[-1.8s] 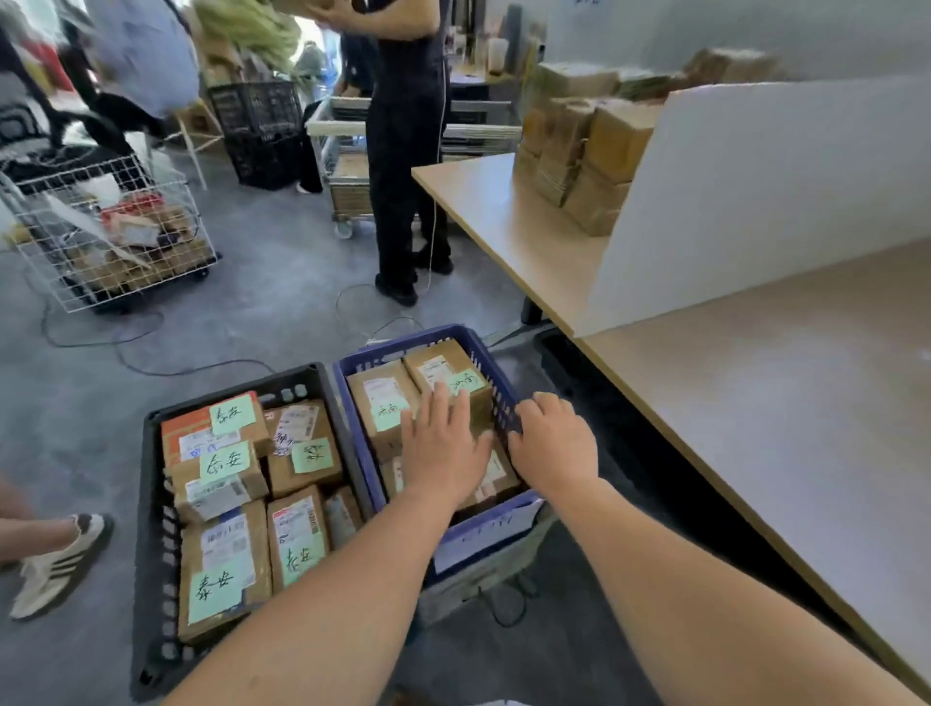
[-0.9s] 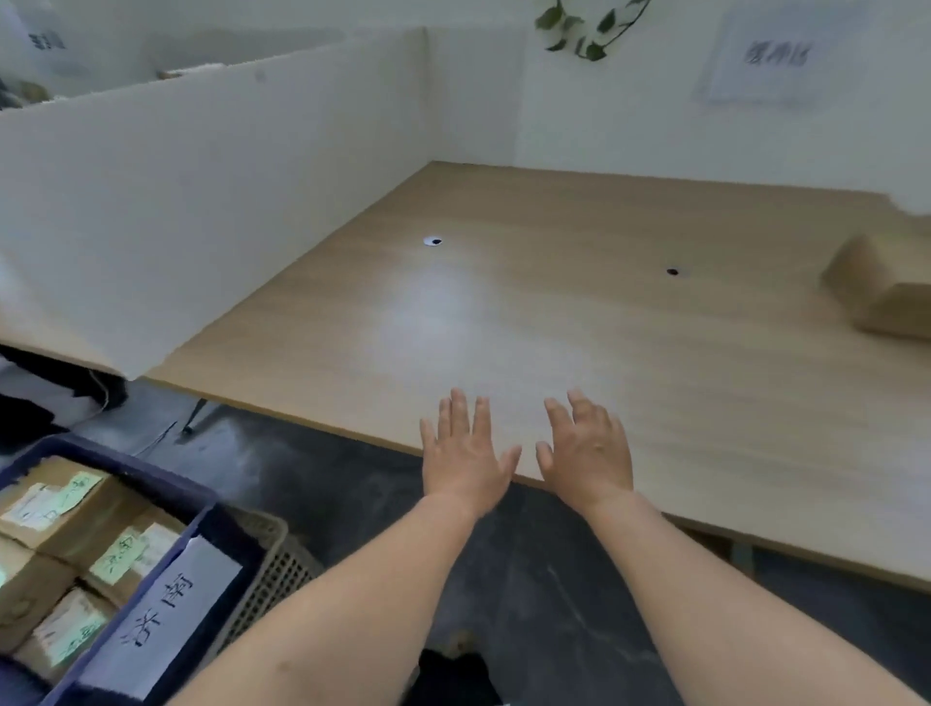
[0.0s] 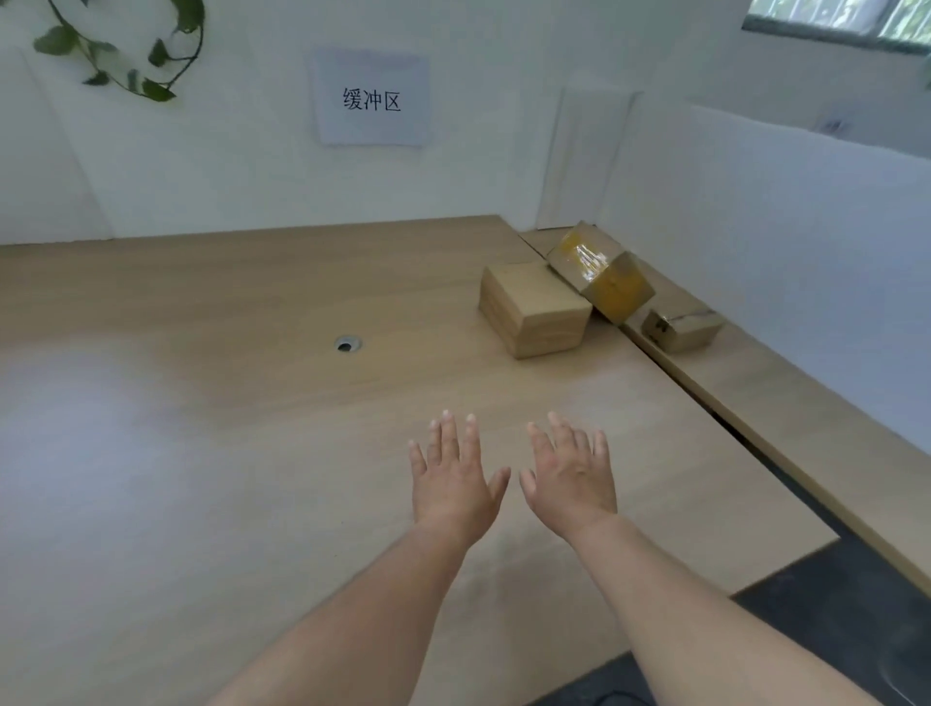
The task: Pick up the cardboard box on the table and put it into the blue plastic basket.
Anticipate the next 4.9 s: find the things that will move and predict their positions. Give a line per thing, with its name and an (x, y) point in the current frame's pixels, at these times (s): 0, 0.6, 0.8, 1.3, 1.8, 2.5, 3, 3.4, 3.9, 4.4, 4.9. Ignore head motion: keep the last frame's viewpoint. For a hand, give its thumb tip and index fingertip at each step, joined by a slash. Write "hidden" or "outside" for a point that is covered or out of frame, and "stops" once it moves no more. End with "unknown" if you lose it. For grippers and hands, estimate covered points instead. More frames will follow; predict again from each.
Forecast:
plain brown cardboard box: (534, 309) (534, 309) (534, 309) (528, 308) (514, 372) (463, 384) (421, 394) (424, 431) (430, 490) (430, 492) (390, 491)
left hand: (503, 460)/(464, 409) (520, 383)/(489, 350) (530, 344)/(499, 318) (533, 304)/(502, 301) (501, 346)/(485, 357) (440, 305)/(423, 346) (375, 392)/(380, 390) (384, 422)/(388, 433) (395, 484)/(382, 515) (444, 547)/(391, 514) (438, 587)/(344, 520)
right hand: (520, 464)/(531, 416) (570, 387)/(578, 361) (581, 342)/(594, 326) (577, 300)/(579, 308) (558, 339)/(565, 348) (515, 297)/(510, 328) (474, 354)/(472, 359) (481, 393)/(478, 402) (487, 446)/(481, 452) (501, 514)/(473, 429) (500, 527)/(447, 445)

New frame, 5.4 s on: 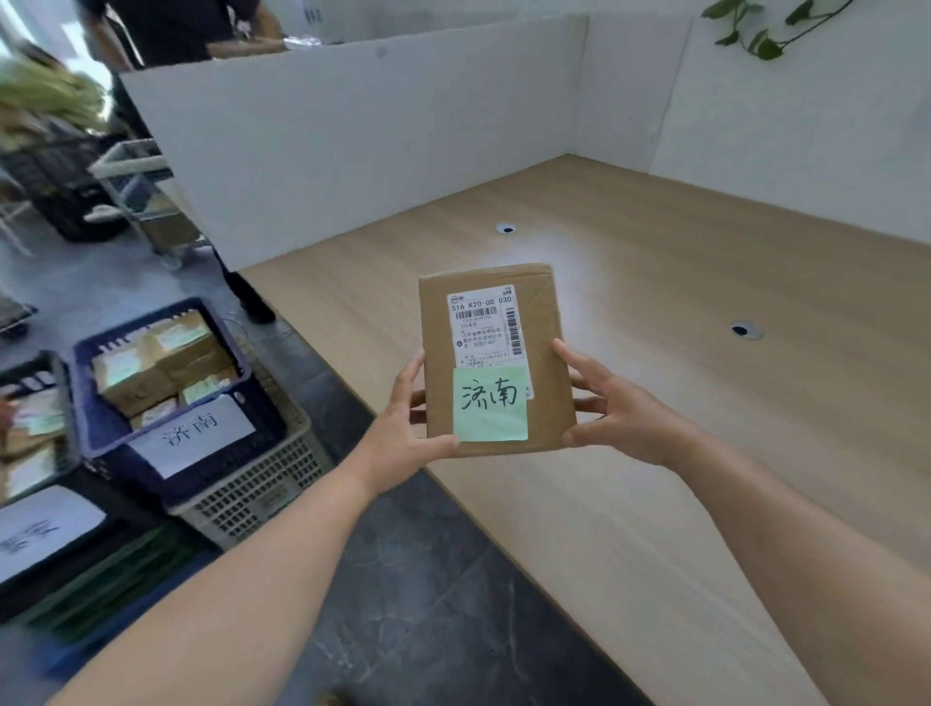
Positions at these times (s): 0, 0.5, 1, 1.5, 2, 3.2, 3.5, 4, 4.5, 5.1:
plain brown cardboard box: (495, 361) (283, 332) (143, 362) (98, 368) (128, 366) (152, 419) (148, 419) (141, 412) stops
left hand: (465, 438)/(426, 346) (242, 400)/(187, 330) (85, 421)/(34, 367) (51, 410)/(2, 371) (91, 385)/(58, 358) (116, 440)/(101, 418) (105, 438)/(99, 423) (113, 354)/(101, 339) (146, 308)/(138, 278) (205, 315)/(212, 280)
right hand: (558, 437)/(556, 337) (327, 376)/(298, 300) (166, 389)/(131, 325) (126, 378)/(91, 328) (151, 360)/(133, 329) (171, 413)/(156, 381) (173, 407)/(156, 383) (150, 343)/(157, 331) (167, 310)/(178, 274) (223, 319)/(252, 286)

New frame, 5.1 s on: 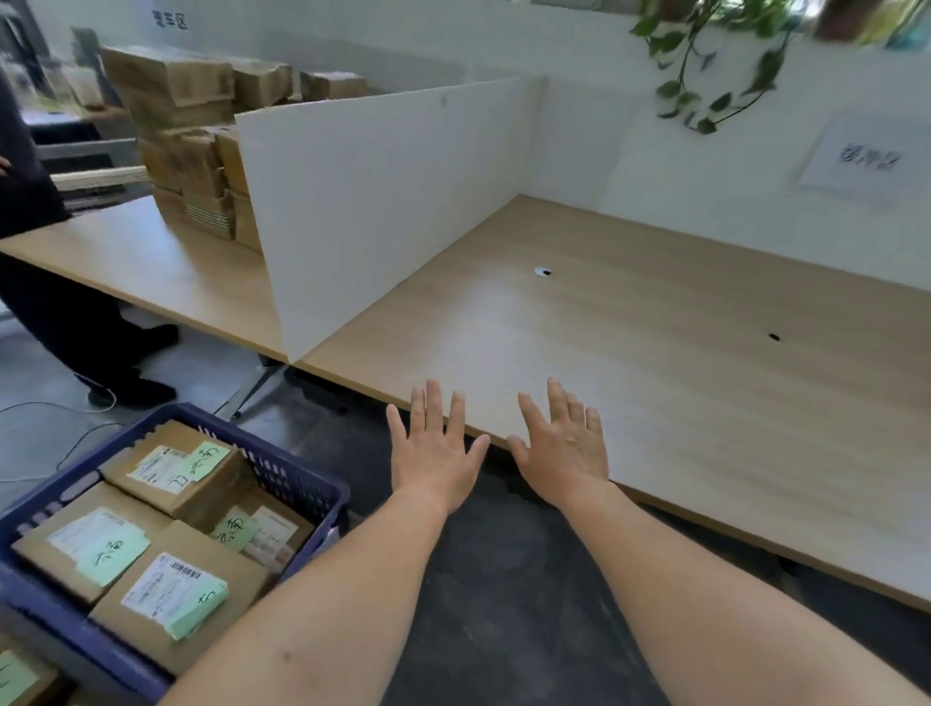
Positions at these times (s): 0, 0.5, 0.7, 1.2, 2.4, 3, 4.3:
left hand: (482, 430)/(452, 383) (729, 474)/(708, 414) (852, 509)/(827, 447) outside outside outside (899, 366)/(870, 376)
right hand: (511, 430)/(524, 382) (773, 492)/(786, 433) (896, 529)/(918, 473) outside outside outside outside

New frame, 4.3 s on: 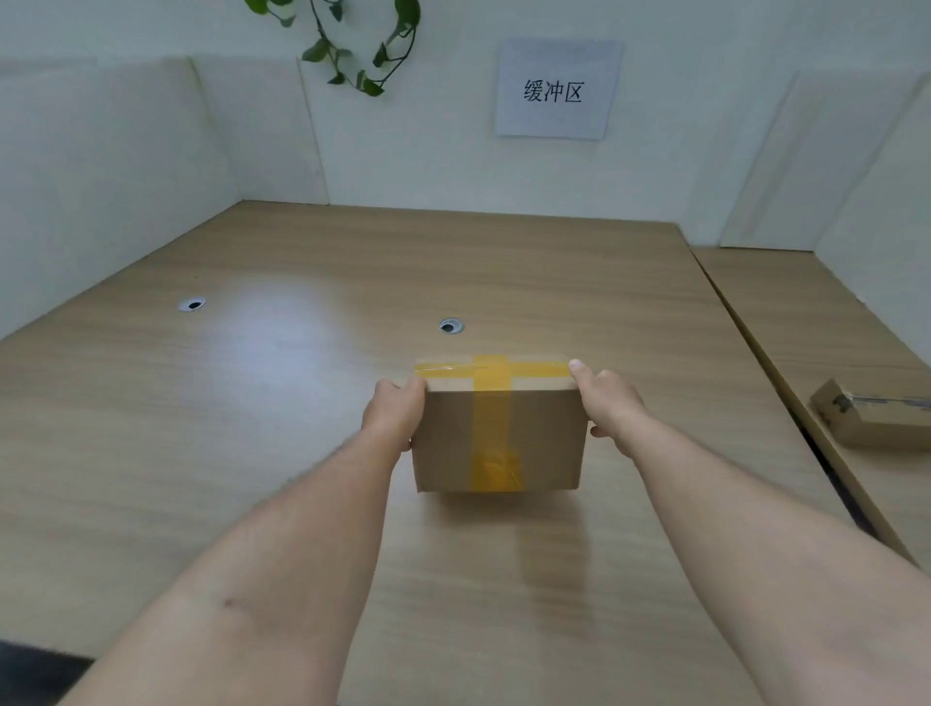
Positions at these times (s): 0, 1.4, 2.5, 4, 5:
cardboard box with yellow tape: (499, 424) (435, 478) (442, 502) (152, 571) outside
left hand: (416, 380)/(407, 394) (376, 525)/(360, 478) (410, 513)/(368, 480) outside outside
right hand: (575, 361)/(580, 389) (519, 485)/(494, 421) (480, 496)/(491, 464) (252, 649)/(187, 555) outside

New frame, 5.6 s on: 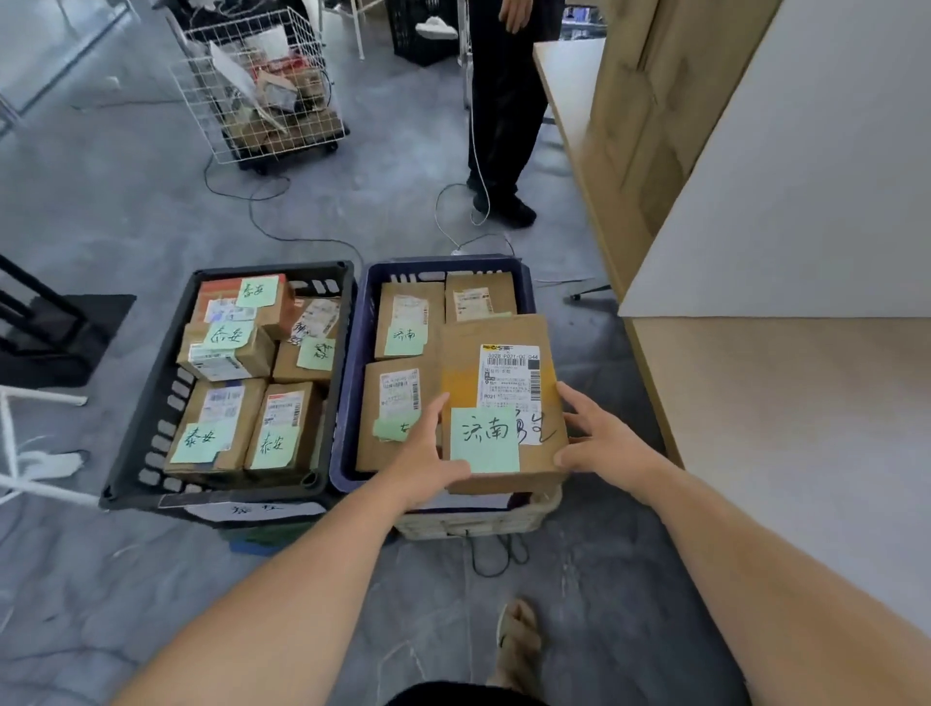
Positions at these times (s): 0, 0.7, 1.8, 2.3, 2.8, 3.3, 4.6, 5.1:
left hand: (468, 473)/(447, 393) (469, 452)/(454, 391) (477, 420)/(467, 376) (568, 397)/(573, 339) (831, 637)/(869, 532) unknown
right hand: (550, 462)/(555, 383) (532, 438)/(538, 386) (515, 423)/(513, 396) (593, 415)/(623, 389) (868, 693)/outside unknown

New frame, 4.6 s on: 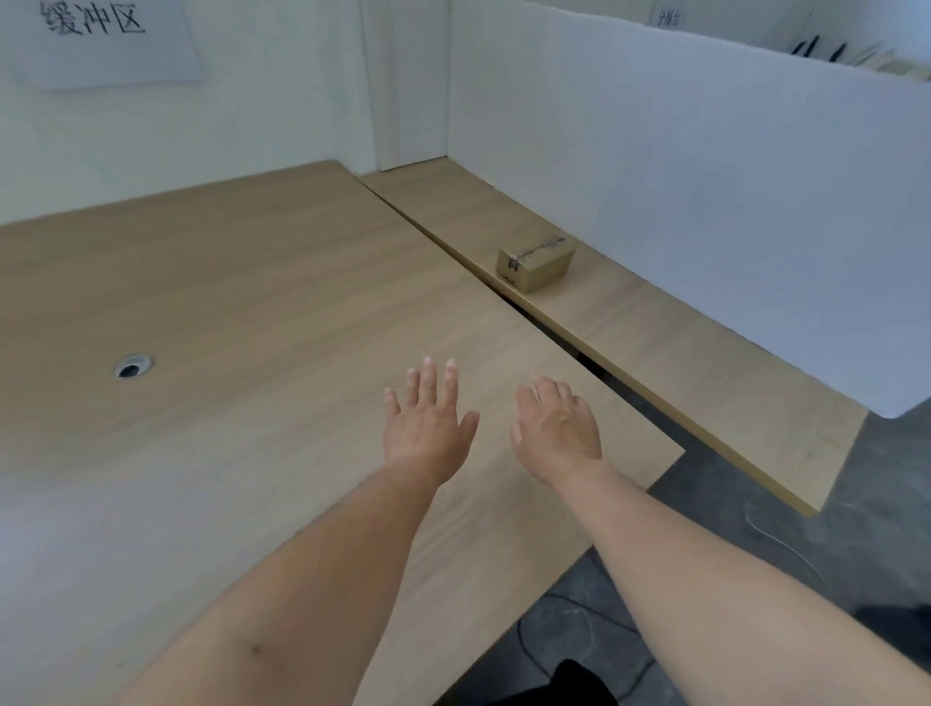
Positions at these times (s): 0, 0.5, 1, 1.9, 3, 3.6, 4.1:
small cardboard box with printed tape: (535, 262) (535, 262) (532, 261) (479, 296) (144, 651) outside hidden
left hand: (472, 404)/(446, 353) (483, 328)/(456, 294) (526, 264)/(496, 248) (459, 262)/(457, 285) outside unknown
right hand: (517, 415)/(519, 388) (518, 331)/(518, 315) (561, 253)/(568, 236) (505, 249)/(513, 265) (198, 575)/(129, 514) outside unknown

